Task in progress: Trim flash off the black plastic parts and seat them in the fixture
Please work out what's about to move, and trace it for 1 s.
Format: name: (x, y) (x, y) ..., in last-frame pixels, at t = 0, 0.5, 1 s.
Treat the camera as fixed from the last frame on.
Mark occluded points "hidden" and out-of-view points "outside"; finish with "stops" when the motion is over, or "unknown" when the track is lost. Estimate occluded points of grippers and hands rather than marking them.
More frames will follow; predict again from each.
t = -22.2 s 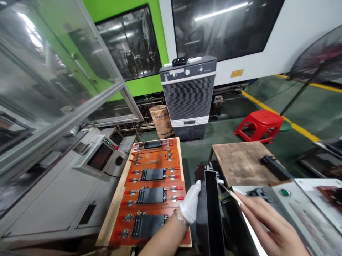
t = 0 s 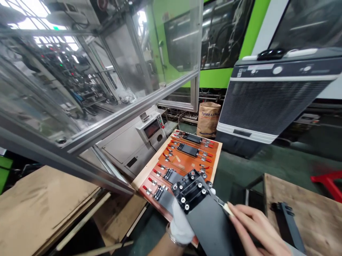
trimming knife with pale handle: hidden (230, 195) (232, 203)
black plastic part: (206, 213) (208, 216) (210, 219)

